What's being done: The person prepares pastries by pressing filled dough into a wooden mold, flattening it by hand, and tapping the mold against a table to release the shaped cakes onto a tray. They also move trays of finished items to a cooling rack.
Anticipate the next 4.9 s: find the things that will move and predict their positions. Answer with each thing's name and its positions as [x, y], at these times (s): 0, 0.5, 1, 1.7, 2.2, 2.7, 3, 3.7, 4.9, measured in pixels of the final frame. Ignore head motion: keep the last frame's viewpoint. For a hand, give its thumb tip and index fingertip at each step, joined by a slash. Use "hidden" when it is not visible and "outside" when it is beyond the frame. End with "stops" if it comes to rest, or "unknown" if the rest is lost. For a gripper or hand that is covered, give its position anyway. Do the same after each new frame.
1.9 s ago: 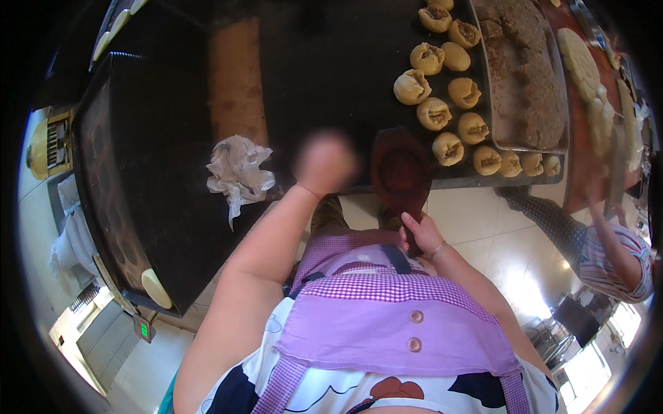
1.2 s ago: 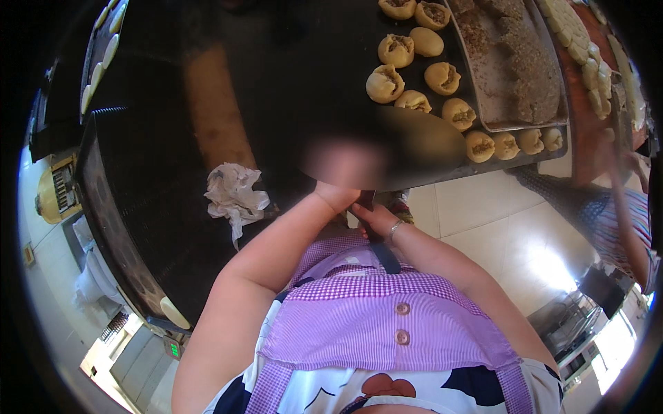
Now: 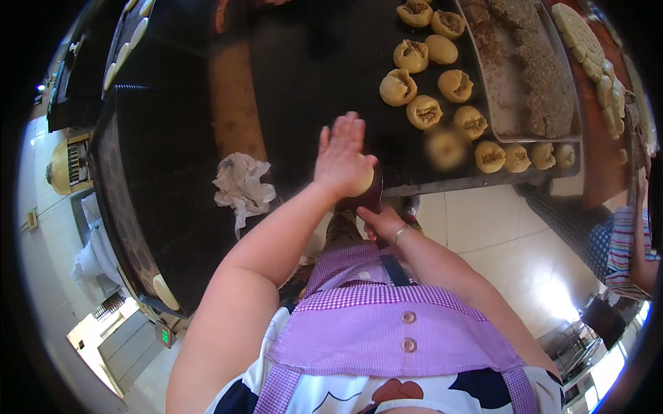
dark wooden pastry mold: [358, 180] [341, 122] [345, 148] [370, 148] [392, 141] [474, 223] [496, 233] [376, 177] [355, 196]
round filled dough pastry: [355, 177] [332, 127] [235, 199] [150, 284] [157, 275] [148, 290] stops
round filled dough pastry: [445, 149] [445, 149] [445, 149] [445, 149] [445, 149] [445, 149] [443, 147] [315, 165] [354, 190]
left hand: [377, 162]/[364, 125] [289, 186]/[277, 169] [307, 178]/[345, 168] [131, 295]/[130, 280] [140, 272]/[137, 266] [437, 185]/[428, 133] [447, 159]/[446, 136] [312, 148]/[318, 149] [379, 151]/[377, 122]
right hand: [357, 212]/[364, 225] [373, 187]/[387, 162] [395, 185]/[406, 167] [412, 182]/[416, 165] [417, 189]/[428, 165] [461, 272]/[478, 258] [472, 280]/[484, 267] [386, 210]/[378, 235] [353, 223]/[361, 235]

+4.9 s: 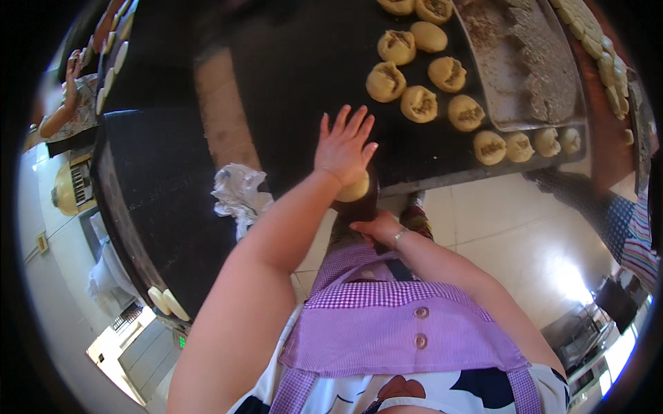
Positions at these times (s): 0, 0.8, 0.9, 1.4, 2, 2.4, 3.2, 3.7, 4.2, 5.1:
dark wooden pastry mold: [354, 188] [364, 189] [364, 183] [361, 177] [352, 174] [341, 136] [358, 161] [379, 140] [398, 127] [400, 130]
round filled dough pastry: [351, 183] [354, 183] [357, 179] [354, 177] [349, 175] [321, 144] [348, 183] [166, 301] [157, 280] [149, 293]
left hand: [375, 142]/[371, 112] [370, 158]/[352, 129] [374, 158]/[359, 128] [371, 170]/[370, 153] [362, 204]/[371, 180] [294, 178]/[282, 157] [308, 172]/[343, 155] [154, 307]/[154, 282] [146, 280]/[148, 276] [155, 280]/[144, 275]
right hand: [354, 216]/[363, 228] [362, 226]/[373, 231] [362, 223]/[375, 228] [363, 222]/[374, 225] [363, 224]/[376, 227] [375, 193]/[391, 168] [403, 190]/[409, 176] [418, 181]/[421, 157] [427, 172]/[434, 149] [421, 178]/[432, 153]

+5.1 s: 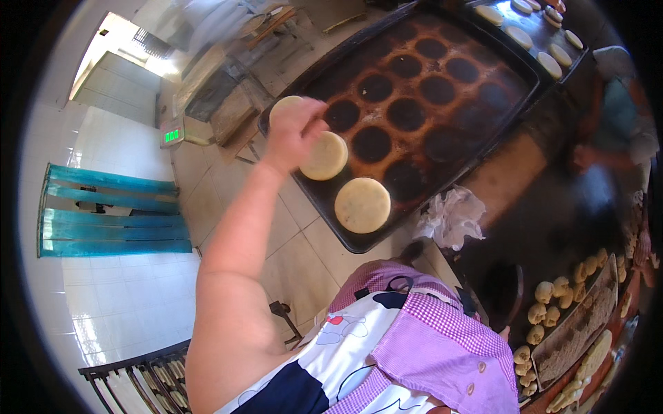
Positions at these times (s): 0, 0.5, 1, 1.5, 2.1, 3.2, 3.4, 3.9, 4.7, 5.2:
dark wooden pastry mold: [504, 298] [494, 288] [481, 352] [467, 372] [469, 358] [518, 281] [518, 281] [489, 283] [492, 277] [484, 279]
round filled dough pastry: [580, 273] [580, 273] [580, 273] [581, 268] [582, 261] [509, 253] [510, 260] [522, 289] [523, 301] [519, 296]
left hand: [327, 130]/[323, 108] [282, 92]/[279, 74] [526, 287]/[549, 268] [567, 269]/[581, 249] [569, 260]/[582, 252] [482, 269]/[507, 232] [490, 270]/[512, 251] [507, 296]/[517, 296] [514, 291]/[518, 289] [502, 299]/[519, 288]
right hand: [488, 329]/[503, 326] [477, 322]/[488, 324] [457, 372]/[460, 373] [443, 385]/[447, 385] [450, 371]/[453, 372] [494, 266]/[506, 246] [497, 266]/[504, 257] [473, 312]/[465, 317] [469, 295]/[456, 304] [466, 298]/[457, 307]

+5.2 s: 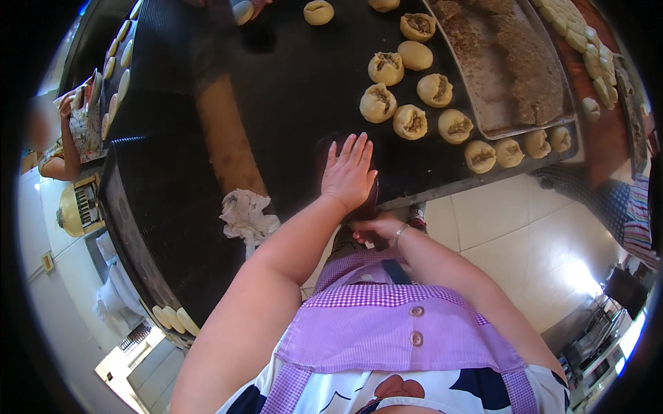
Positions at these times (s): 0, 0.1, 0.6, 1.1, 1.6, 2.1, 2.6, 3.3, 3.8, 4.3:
dark wooden pastry mold: [350, 178] [350, 174] [346, 174] [353, 184] [353, 150] [364, 161] [381, 159] [391, 149] [397, 147] [376, 156]
round filled dough pastry: [350, 168] [348, 168] [341, 171] [349, 181] [355, 180] [361, 180] [211, 297] [146, 270] [144, 265] [137, 278]
left hand: [374, 170]/[368, 140] [374, 164]/[366, 135] [391, 172]/[387, 140] [348, 150]/[332, 122] [296, 217]/[299, 201] [316, 190]/[354, 170] [194, 305]/[193, 284] [138, 271]/[137, 267] [136, 265]/[136, 267] [268, 393]/[278, 386]
right hand: [354, 217]/[363, 229] [353, 222]/[365, 232] [360, 225]/[371, 230] [361, 224]/[368, 230] [390, 200]/[403, 181] [412, 192]/[414, 180] [416, 193]/[420, 169] [423, 194]/[431, 172] [419, 195]/[431, 171] [403, 201]/[416, 178]

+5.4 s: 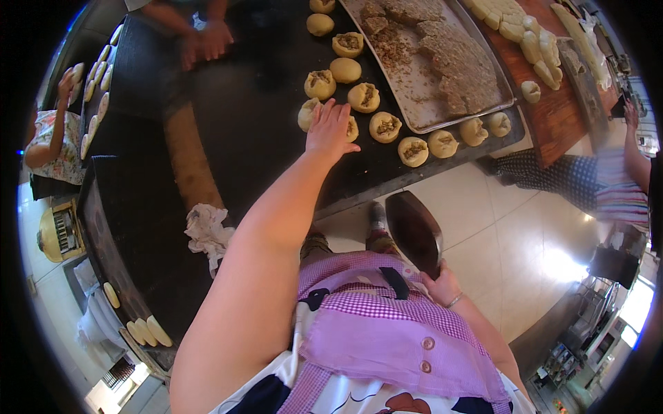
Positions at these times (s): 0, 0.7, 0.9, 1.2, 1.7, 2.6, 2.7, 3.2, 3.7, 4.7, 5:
dark wooden pastry mold: [414, 231] [349, 192] [337, 192] [308, 198] [304, 199] [308, 208] [311, 201] [310, 203] [305, 200] [303, 180] [299, 173]
round filled dough pastry: [345, 129] [284, 192] [274, 186] [308, 193] [305, 195] [304, 204] [305, 195] [305, 200] [309, 200] [317, 194] [289, 208]
left hand: [356, 146]/[349, 106] [296, 193]/[287, 180] [282, 176]/[278, 174] [317, 190]/[321, 182] [311, 202]/[317, 194] [313, 164]/[304, 141] [317, 165]/[308, 141] [304, 168]/[291, 143] [328, 195]/[315, 165] [270, 197]/[307, 184] [261, 203]/[282, 193]
right hand: [420, 274]/[433, 263] [358, 232]/[361, 234] [343, 232]/[346, 239] [319, 232]/[325, 236] [315, 233]/[322, 238] [317, 232]/[325, 241] [316, 232]/[323, 238] [319, 231]/[328, 237] [317, 232]/[328, 240] [346, 199]/[351, 183] [337, 196]/[341, 174]

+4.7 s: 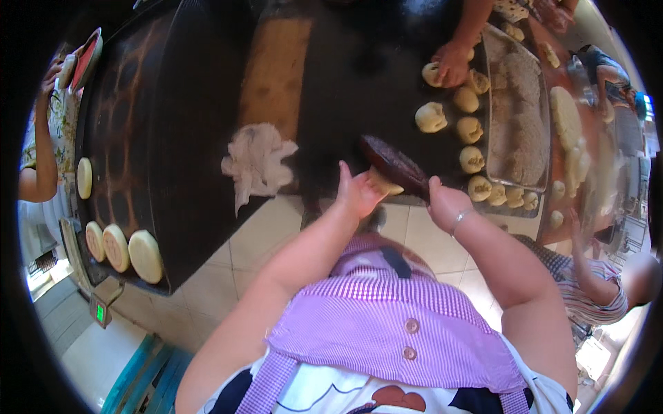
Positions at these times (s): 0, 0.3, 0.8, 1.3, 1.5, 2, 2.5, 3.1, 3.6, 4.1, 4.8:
dark wooden pastry mold: [395, 166] [390, 157] [394, 161] [400, 165] [404, 182] [453, 258] [398, 184] [380, 183] [375, 185] [376, 182] [369, 174]
round filled dough pastry: [384, 182] [363, 182] [106, 196] [113, 160] [108, 176] stops
round filled dough pastry: [431, 117] [431, 117] [431, 117] [431, 117] [431, 117] [426, 120] [386, 160] [404, 180] [388, 173] stops
left hand: [341, 160]/[378, 168] [343, 162]/[363, 164] [97, 193]/[95, 183] [103, 159]/[95, 153] [187, 135]/[179, 103] [426, 136]/[432, 104] [387, 167]/[391, 153] [410, 180]/[421, 165] [411, 175]/[418, 152] [406, 181]/[416, 156] [420, 201]/[425, 171]
right hand: [427, 202]/[436, 191] [418, 195]/[426, 179] [420, 198]/[427, 188] [410, 205]/[420, 192] [408, 229]/[419, 221] [435, 292]/[448, 282] [397, 219]/[389, 232] [378, 211]/[370, 224] [376, 211]/[367, 223] [376, 212]/[373, 222] [376, 211]/[372, 217]

